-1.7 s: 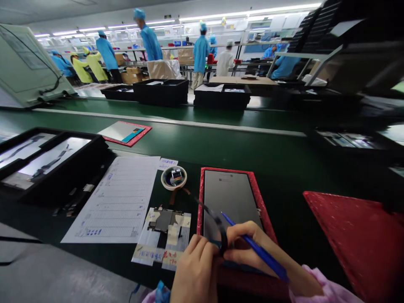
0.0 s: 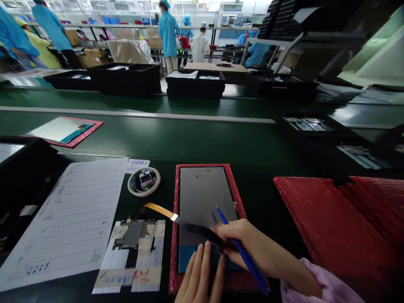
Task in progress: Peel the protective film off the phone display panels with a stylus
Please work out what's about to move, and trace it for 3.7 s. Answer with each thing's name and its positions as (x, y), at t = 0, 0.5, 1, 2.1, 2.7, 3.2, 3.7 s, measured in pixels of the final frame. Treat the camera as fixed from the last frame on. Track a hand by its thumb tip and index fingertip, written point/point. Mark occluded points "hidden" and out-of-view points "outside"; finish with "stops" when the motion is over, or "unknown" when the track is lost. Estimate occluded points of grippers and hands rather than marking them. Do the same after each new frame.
display panel: (207, 215) (207, 214) (208, 215) (206, 213) (209, 217) (238, 206) (111, 177)
blue stylus pen: (242, 251) (239, 240) (238, 239) (240, 239) (259, 208) (231, 250) outside
black and orange flex cable: (188, 226) (188, 219) (191, 216) (190, 215) (197, 211) (173, 221) hidden
left hand: (225, 292)/(223, 257) (217, 285)/(224, 256) (230, 300)/(224, 257) (223, 281)/(222, 252) (200, 269)/(196, 234) outside/(222, 271) (61, 242)/(137, 219)
right hand: (227, 252)/(232, 254) (224, 244)/(224, 247) (223, 246)/(223, 246) (222, 243)/(225, 243) (236, 202)/(238, 194) unknown

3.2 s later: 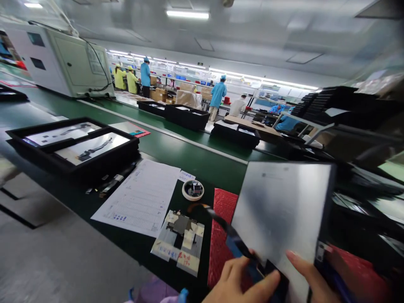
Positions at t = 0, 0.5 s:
display panel: (282, 223) (240, 173)
blue stylus pen: (272, 257) (239, 277)
left hand: outside/(264, 268) (201, 193)/(229, 200)

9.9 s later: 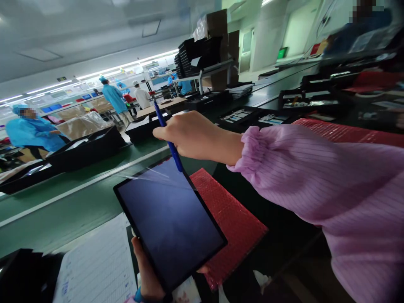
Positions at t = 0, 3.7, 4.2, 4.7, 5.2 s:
display panel: (170, 221) hidden (215, 205) (208, 212) (203, 217)
blue stylus pen: (168, 136) (229, 262) (254, 196) (251, 198) (249, 200)
clear protective film: (158, 173) (172, 245) hidden hidden hidden
right hand: (175, 133)/(172, 136) (191, 261)/(179, 223) (224, 190)/(223, 175) unknown

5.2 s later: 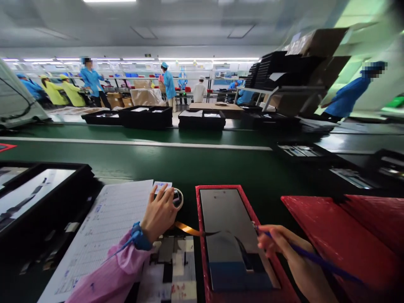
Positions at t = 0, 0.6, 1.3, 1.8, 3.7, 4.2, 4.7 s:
blue stylus pen: (306, 254) (279, 259) (280, 257) (194, 289) hidden (255, 245) hidden
left hand: (174, 204)/(178, 192) (176, 202)/(177, 189) (176, 203)/(177, 190) (175, 205)/(177, 190) (173, 202)/(174, 190) (173, 201)/(174, 189) (196, 213)/(195, 203)
right hand: (275, 228)/(262, 234) (241, 244)/(254, 269) (242, 242)/(254, 267) (192, 286)/(180, 281) unknown

